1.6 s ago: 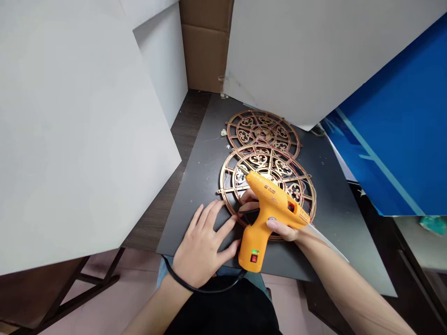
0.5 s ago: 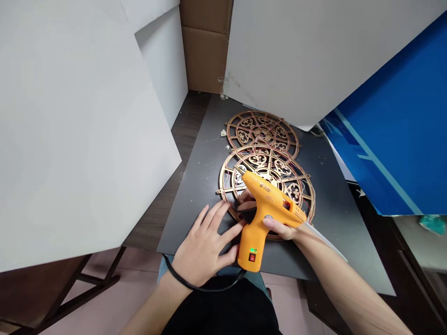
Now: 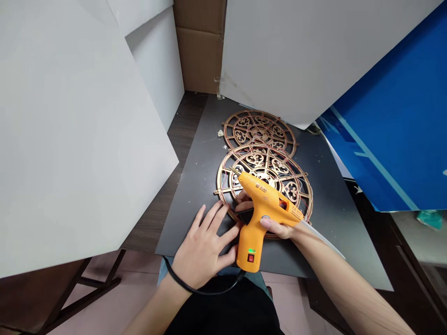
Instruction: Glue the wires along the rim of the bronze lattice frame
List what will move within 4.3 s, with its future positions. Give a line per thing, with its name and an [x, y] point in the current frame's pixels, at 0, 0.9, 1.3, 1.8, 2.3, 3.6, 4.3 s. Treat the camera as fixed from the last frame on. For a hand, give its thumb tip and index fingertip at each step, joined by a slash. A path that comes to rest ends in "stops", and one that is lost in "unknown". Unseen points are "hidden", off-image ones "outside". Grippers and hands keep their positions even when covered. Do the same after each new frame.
left hand: [236, 243]/[244, 223] [235, 243]/[240, 223] [235, 242]/[238, 225] stops

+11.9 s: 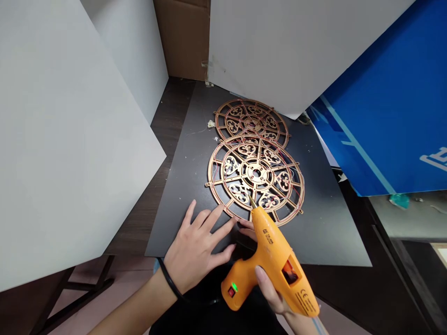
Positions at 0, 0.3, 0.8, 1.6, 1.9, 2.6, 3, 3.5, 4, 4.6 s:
orange hot glue gun: hidden hidden [366, 245] [294, 258] [290, 255] [287, 253] [286, 253] [287, 252] [274, 226] [256, 204]

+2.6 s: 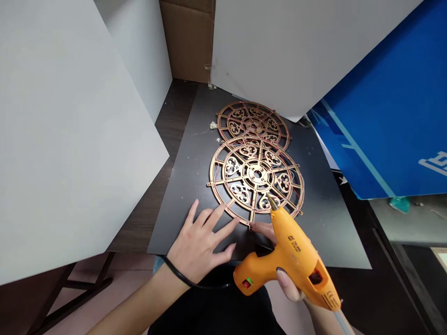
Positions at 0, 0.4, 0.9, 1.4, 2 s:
orange hot glue gun: [288, 253] [287, 253] [287, 252] [275, 226] [257, 204]
right hand: [272, 272]/[258, 233] [271, 276]/[257, 233] [271, 273]/[257, 231] [267, 242]/[243, 212] [255, 214]/[231, 204]

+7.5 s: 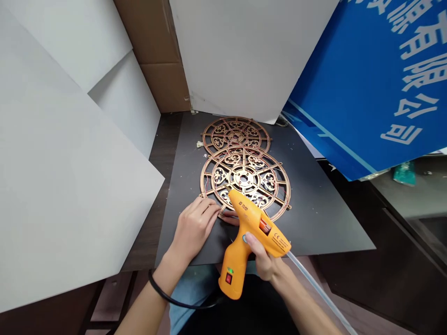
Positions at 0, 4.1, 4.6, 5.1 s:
orange hot glue gun: hidden [242, 233] [257, 235] [255, 239]
left hand: [218, 210]/[221, 210] [220, 212]/[221, 215] [216, 211]/[220, 207] [217, 237]/[226, 218]

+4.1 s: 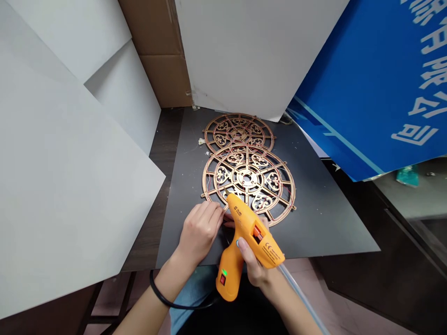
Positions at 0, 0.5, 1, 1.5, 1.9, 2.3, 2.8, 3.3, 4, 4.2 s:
orange hot glue gun: [246, 234] [261, 236] [260, 241] [259, 246] [251, 221] [245, 200] stops
left hand: [224, 213]/[224, 215] [219, 211]/[223, 207] [220, 237]/[230, 218] [224, 246]/[231, 220] [225, 244]/[230, 222] [220, 242]/[229, 222] [220, 239]/[229, 220] stops
right hand: [237, 239]/[229, 225] [251, 238]/[242, 219] unknown

